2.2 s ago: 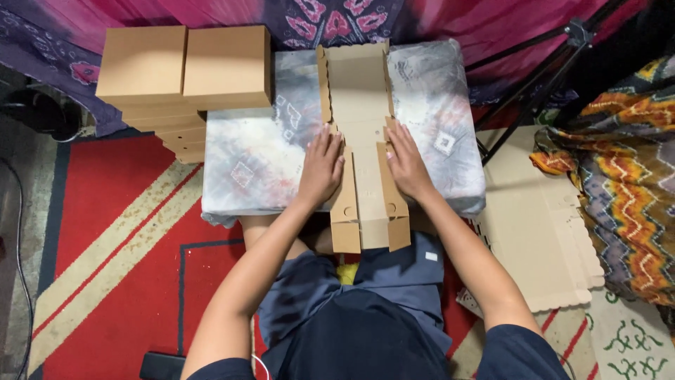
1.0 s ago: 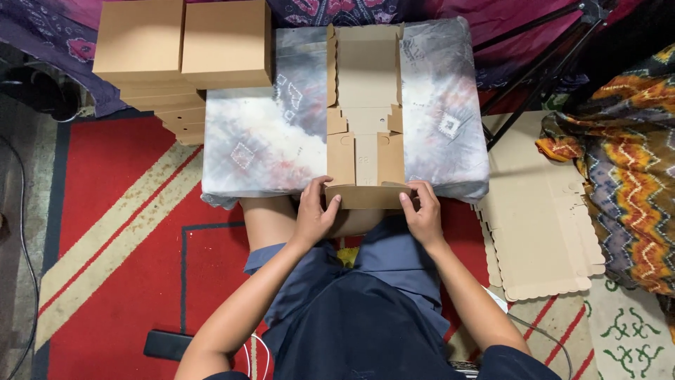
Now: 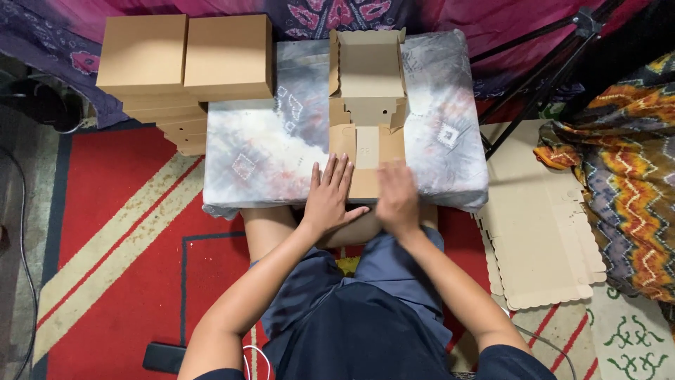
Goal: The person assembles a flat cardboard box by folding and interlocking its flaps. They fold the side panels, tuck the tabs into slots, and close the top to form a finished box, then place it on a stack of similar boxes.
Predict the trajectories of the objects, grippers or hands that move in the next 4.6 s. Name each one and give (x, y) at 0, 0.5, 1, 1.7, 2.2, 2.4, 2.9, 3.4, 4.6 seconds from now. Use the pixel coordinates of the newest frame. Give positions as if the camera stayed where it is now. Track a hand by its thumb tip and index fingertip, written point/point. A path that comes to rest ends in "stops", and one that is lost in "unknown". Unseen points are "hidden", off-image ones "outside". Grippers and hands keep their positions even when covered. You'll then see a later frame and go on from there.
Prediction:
left hand: (367, 210)/(352, 164) (340, 191)/(350, 162) (347, 205)/(350, 163) (363, 235)/(357, 227) (358, 202)/(338, 178) (329, 195)/(324, 182) (319, 194)/(318, 191) (328, 200)/(324, 186) (334, 196)/(329, 187)
right hand: (389, 191)/(375, 171) (366, 208)/(387, 173) (360, 207)/(385, 173) (409, 187)/(404, 183) (385, 199)/(397, 172) (379, 203)/(393, 184) (350, 232)/(357, 206) (342, 196)/(339, 191) (343, 196)/(342, 189)

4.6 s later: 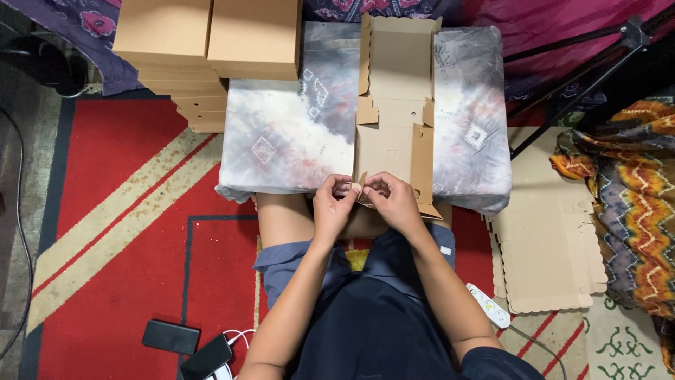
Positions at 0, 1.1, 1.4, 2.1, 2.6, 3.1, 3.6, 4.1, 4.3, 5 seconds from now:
left hand: (356, 189)/(352, 180) (354, 187)/(350, 182) (358, 186)/(355, 183) (356, 192)/(353, 178) (401, 206)/(401, 191) (400, 216)/(405, 216) (437, 209)/(422, 211) (433, 205)/(431, 193) stops
right hand: (367, 190)/(366, 183) (359, 198)/(359, 180) (359, 196)/(358, 179) (368, 192)/(361, 184) (427, 180)/(430, 175) (418, 182)/(429, 166) (444, 195)/(446, 186) (441, 196)/(449, 185) (441, 199)/(449, 186) (436, 204)/(449, 193)

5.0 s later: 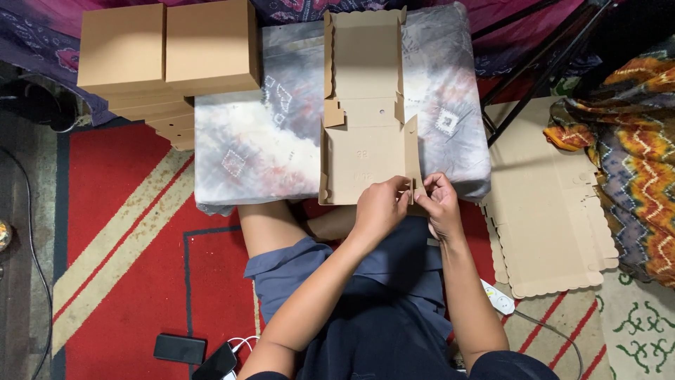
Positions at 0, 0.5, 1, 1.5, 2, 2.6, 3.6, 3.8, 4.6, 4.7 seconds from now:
left hand: (407, 196)/(408, 184) (408, 198)/(409, 190) (409, 196)/(410, 181) (404, 190)/(406, 179) (396, 107)/(383, 111) (396, 101)/(395, 106) (405, 139)/(406, 134) stops
right hand: (413, 196)/(425, 184) (415, 197)/(422, 187) (415, 199)/(421, 189) (419, 188)/(415, 190) (410, 141)/(421, 135) (412, 134)/(413, 136) (406, 132)/(408, 138) (408, 133)/(410, 138) stops

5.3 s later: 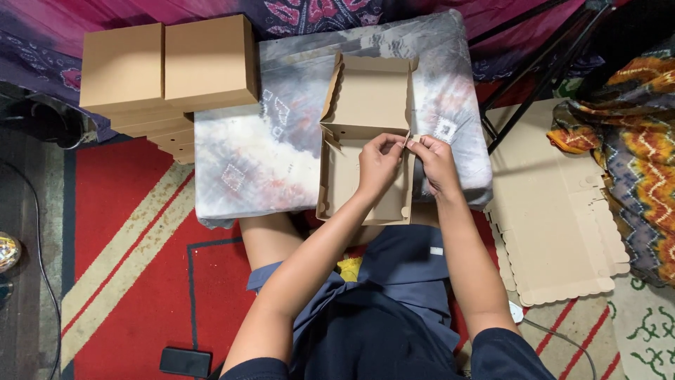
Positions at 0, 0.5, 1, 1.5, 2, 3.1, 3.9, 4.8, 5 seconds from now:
left hand: (399, 144)/(405, 138) (406, 144)/(406, 142) (401, 149)/(393, 138) (321, 148)/(307, 143) (321, 140)/(323, 140) (318, 146)/(320, 149) stops
right hand: (409, 142)/(412, 148) (413, 142)/(414, 143) (412, 141)/(414, 142) (345, 135)/(345, 129) (331, 141)/(330, 139) (327, 147)/(325, 143) (328, 145)/(327, 143) (319, 150)/(316, 142) (318, 151)/(315, 142)

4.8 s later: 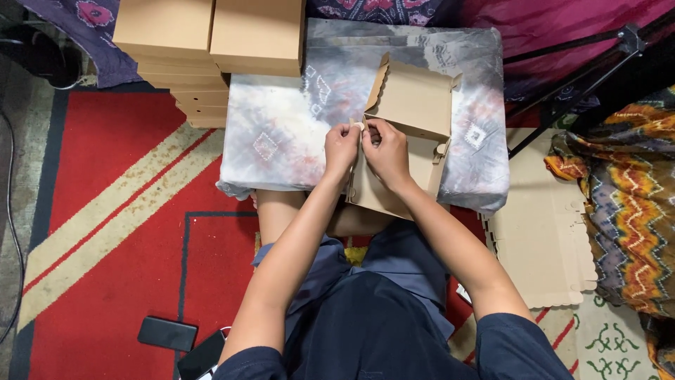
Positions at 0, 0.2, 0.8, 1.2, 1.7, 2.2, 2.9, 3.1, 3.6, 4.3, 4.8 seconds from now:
brown cardboard box with scalloped lid: (404, 137) (404, 137) (404, 138) (404, 139) (405, 137) (406, 136) (403, 138) (403, 138) (399, 136) (421, 122) (426, 146)
left hand: (358, 127)/(360, 131) (358, 127)/(360, 131) (361, 127)/(361, 132) (360, 127)/(360, 132) (363, 123)/(361, 129) (363, 126)/(357, 122) (361, 129)/(358, 125) (361, 130)/(359, 126) (376, 66)/(359, 78) (408, 48)/(398, 42) (396, 100)/(398, 78)
right hand: (366, 132)/(364, 124) (366, 132)/(364, 124) (368, 132)/(366, 122) (366, 135)/(363, 123) (371, 125)/(366, 127) (373, 130)/(368, 130) (371, 139)/(370, 137) (380, 146)/(378, 144) (454, 95)/(462, 98) (468, 97)/(491, 70) (499, 128)/(561, 95)

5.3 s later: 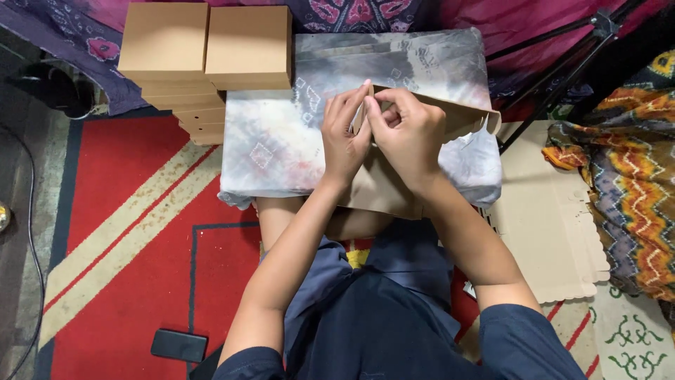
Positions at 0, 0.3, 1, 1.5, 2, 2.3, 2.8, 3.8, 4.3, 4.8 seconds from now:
left hand: (372, 105)/(370, 82) (369, 107)/(371, 87) (360, 103)/(361, 104) (359, 106)/(359, 106) (359, 105)/(359, 106) (358, 105)/(358, 106) (360, 105)/(360, 104) (351, 105)/(357, 107) (354, 108)/(357, 104) (368, 113)/(355, 105)
right hand: (369, 97)/(376, 101) (390, 85)/(382, 94) (377, 104)/(375, 107) (371, 112)/(372, 112) (368, 111)/(369, 110) (366, 112)/(366, 109) (366, 114)/(369, 110) (362, 115)/(368, 107) (364, 116)/(370, 108) (373, 114)/(371, 112)

